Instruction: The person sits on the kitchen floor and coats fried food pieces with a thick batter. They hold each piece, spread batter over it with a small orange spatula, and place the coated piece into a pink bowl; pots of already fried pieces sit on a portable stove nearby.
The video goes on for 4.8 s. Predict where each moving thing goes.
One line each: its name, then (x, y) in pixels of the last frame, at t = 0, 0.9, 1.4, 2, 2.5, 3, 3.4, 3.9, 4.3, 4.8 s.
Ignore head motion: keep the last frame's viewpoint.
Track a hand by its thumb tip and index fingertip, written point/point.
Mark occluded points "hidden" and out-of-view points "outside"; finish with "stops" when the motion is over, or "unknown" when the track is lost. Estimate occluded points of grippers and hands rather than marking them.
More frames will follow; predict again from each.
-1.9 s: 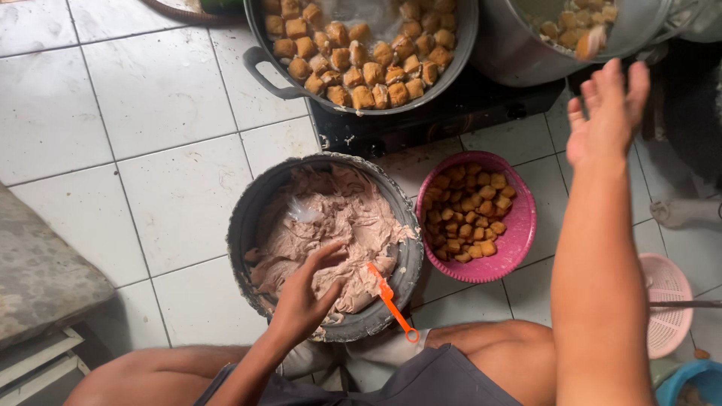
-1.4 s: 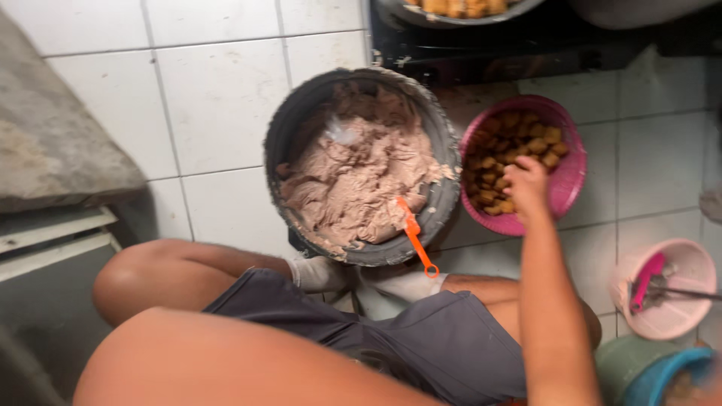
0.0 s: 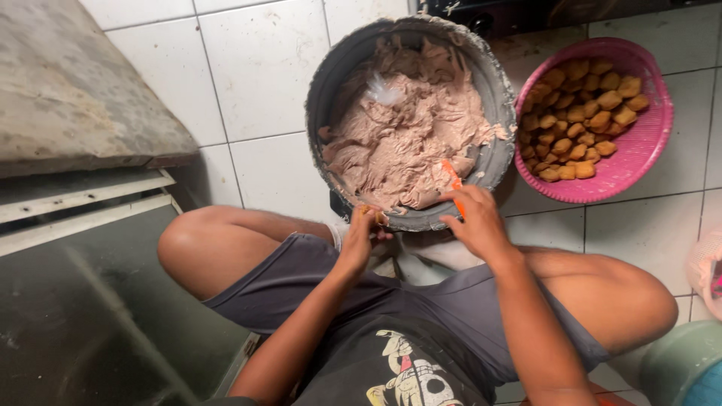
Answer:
small orange spatula: (457, 187) (369, 175) (352, 182) (407, 189) (450, 170) (451, 179) (421, 191) (439, 187) (444, 190) (444, 190)
golden fried tofu piece: (370, 212) (307, 203) (316, 198) (374, 168) (377, 174) (386, 181) (367, 177) (402, 195) (498, 139) hidden
left hand: (371, 214)/(380, 210) (304, 204)/(303, 188) (315, 197)/(308, 192) (370, 171)/(362, 161) (376, 184)/(360, 144) (389, 196)/(372, 147) (377, 185)/(359, 148) (400, 212)/(390, 155) (414, 205)/(410, 157) (377, 203)/(376, 170)
right hand: (443, 218)/(443, 196) (376, 187)/(369, 169) (361, 195)/(354, 183) (412, 207)/(397, 197) (455, 195)/(459, 175) (458, 200)/(465, 179) (440, 219)/(444, 196) (437, 206)/(445, 184) (495, 149)/(504, 124) outside

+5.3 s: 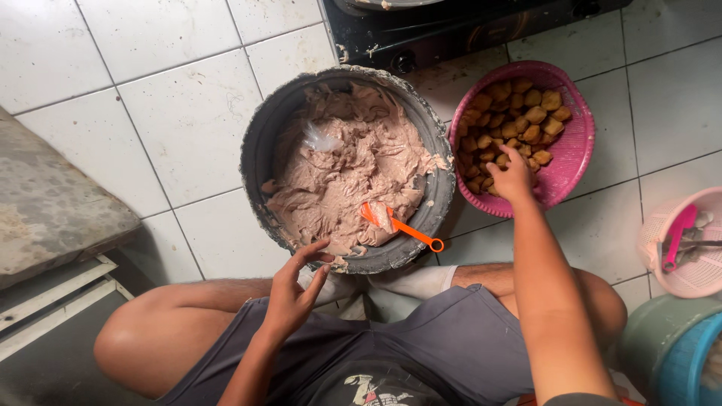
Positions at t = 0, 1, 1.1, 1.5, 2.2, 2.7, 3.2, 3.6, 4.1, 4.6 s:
small orange spatula: (397, 224) (397, 224) (397, 224) (395, 212) (292, 217) (329, 222) (450, 180) (451, 131) (471, 149) (465, 133)
golden fried tofu piece: hidden (353, 255) (346, 257) (248, 253) (274, 275) (295, 264) (386, 247) (417, 208) (426, 215) (420, 228)
left hand: (326, 268)/(324, 240) (357, 258)/(367, 246) (352, 258)/(361, 250) (254, 257)/(255, 240) (281, 277)/(283, 274) (294, 266)/(302, 255) (373, 236)/(413, 230) (397, 207)/(440, 185) (404, 219)/(409, 209) (403, 240)/(399, 199)
right hand: (485, 160)/(500, 137) (383, 295)/(370, 266) (385, 280)/(380, 257) (412, 228)/(414, 222) (294, 223)/(286, 212) (334, 247)/(325, 242) (422, 266)/(428, 243) (412, 239)/(423, 208) (427, 226)/(440, 198) (438, 212)/(439, 185)

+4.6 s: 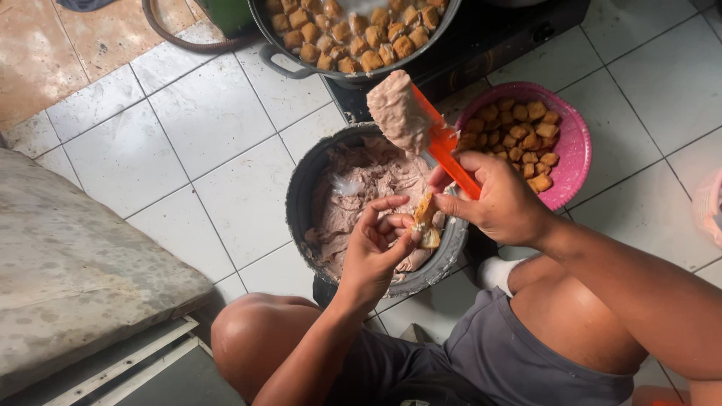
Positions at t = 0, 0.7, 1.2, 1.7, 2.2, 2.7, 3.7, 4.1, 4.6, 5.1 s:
small orange spatula: (440, 143) (439, 173) (440, 191) (436, 191) (442, 198) (426, 216) (437, 226) stops
golden fried tofu piece: (425, 221) (361, 198) (359, 195) (380, 202) (364, 208) (357, 201) (401, 223) (448, 124) hidden hidden
left hand: (414, 233)/(405, 203) (349, 195)/(356, 198) (358, 197)/(362, 199) (387, 232)/(360, 173) (377, 222)/(341, 171) (362, 211)/(329, 168) (398, 240)/(374, 190) (380, 230)/(356, 188) (380, 230)/(383, 203) (389, 248)/(386, 221)
right hand: (434, 204)/(431, 185) (446, 200)/(433, 210) (454, 196)/(430, 210) (453, 194)/(441, 183) (467, 200)/(457, 178) (454, 223)/(442, 200) (407, 245)/(395, 211) (453, 126)/(447, 129) (567, 12)/(570, 18) (475, 183)/(481, 168)

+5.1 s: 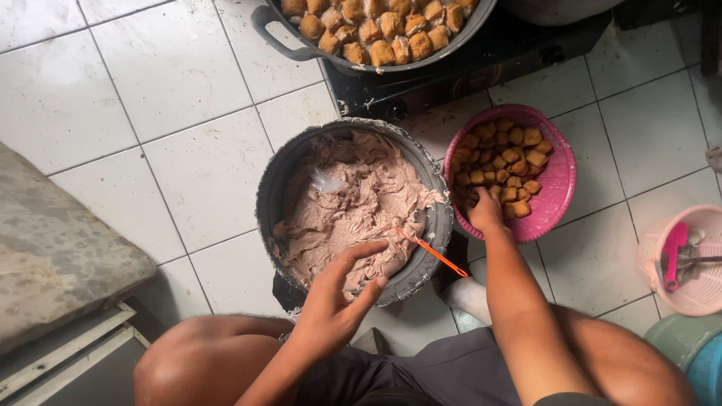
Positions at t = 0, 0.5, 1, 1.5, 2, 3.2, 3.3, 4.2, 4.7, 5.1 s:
small orange spatula: (429, 248) (429, 248) (419, 243) (412, 239) hidden (368, 239) (357, 248) (383, 241) (371, 252) (408, 244)
golden fried tofu piece: hidden (469, 165) (324, 241) (243, 259) (245, 267) (317, 241) (305, 247) (308, 249) (300, 275) (338, 280)
left hand: (381, 281)/(380, 246) (342, 255)/(346, 226) (315, 245)/(316, 221) (237, 261)/(231, 260) (236, 259)/(248, 268) (321, 233)/(330, 232) (314, 230)/(323, 227) (325, 264)/(284, 205) (317, 274)/(264, 242) (351, 295)/(314, 228)
right hand: (462, 197)/(470, 183) (460, 168)/(468, 165) (384, 226)/(390, 217) (420, 250)/(427, 249) (345, 283)/(336, 277) (378, 254)/(368, 262) (378, 252)/(359, 267) (395, 253)/(401, 239) (389, 270)/(385, 261) (409, 251)/(414, 241)

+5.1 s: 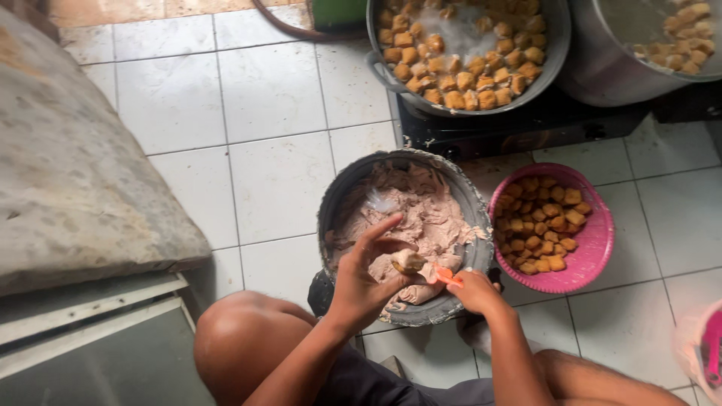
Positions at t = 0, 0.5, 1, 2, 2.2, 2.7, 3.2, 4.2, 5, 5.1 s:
small orange spatula: (444, 274) (439, 283) (439, 283) (439, 283) (439, 283) (439, 283) (445, 282) (353, 294) (440, 222) (449, 223)
golden fried tofu piece: (407, 263) (426, 257) (627, 94) hidden hidden hidden hidden hidden hidden hidden
golden fried tofu piece: hidden hidden hidden hidden hidden (401, 247) (317, 238) (307, 240) (402, 259) (414, 267)
left hand: (414, 280)/(397, 215) (428, 273)/(416, 212) (415, 258)/(406, 204) (413, 265)/(410, 230) (409, 261)/(405, 230) (403, 245)/(406, 228) (309, 237)/(309, 206) (302, 239)/(308, 220) (410, 256)/(405, 245) (415, 259)/(419, 255)
right hand: (444, 281)/(450, 273) (435, 267)/(430, 244) (637, 107)/(639, 103) (498, 248)/(510, 229) (507, 245)/(513, 238) (412, 257)/(416, 244) (455, 293)/(461, 285) (356, 298)/(351, 288) (420, 253)/(424, 247) (427, 252)/(431, 248)

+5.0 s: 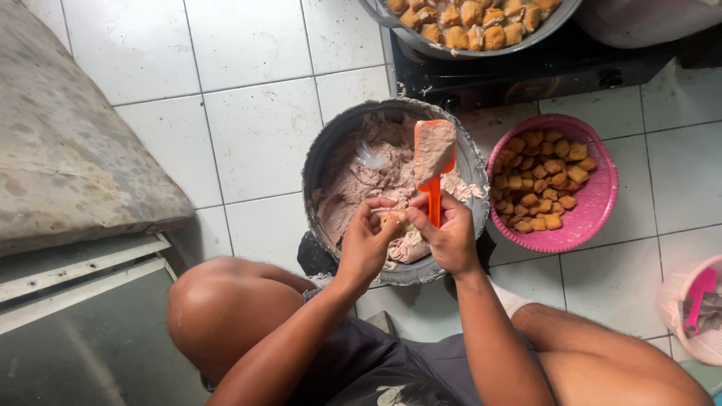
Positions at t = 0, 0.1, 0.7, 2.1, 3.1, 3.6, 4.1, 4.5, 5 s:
small orange spatula: (433, 180) (444, 181) (413, 204) (401, 206) (434, 220) (446, 225) stops
golden fried tofu piece: (391, 220) (404, 228) (378, 197) (338, 196) (406, 209) (653, 38) hidden hidden hidden
left hand: (400, 217)/(395, 205) (405, 220)/(410, 215) (373, 192)/(375, 198) (359, 195)/(349, 169) (413, 221)/(411, 204) (403, 204)/(400, 178) (384, 200)/(393, 199) (368, 195)/(387, 201) (378, 194)/(390, 185)
right hand: (411, 214)/(416, 207) (418, 212)/(423, 208) (421, 211)/(403, 219) (420, 216)/(423, 208) (413, 233)/(410, 210) (653, 57)/(631, 67) (575, 159)/(576, 154) (494, 195)/(510, 176) (502, 156)/(497, 149)

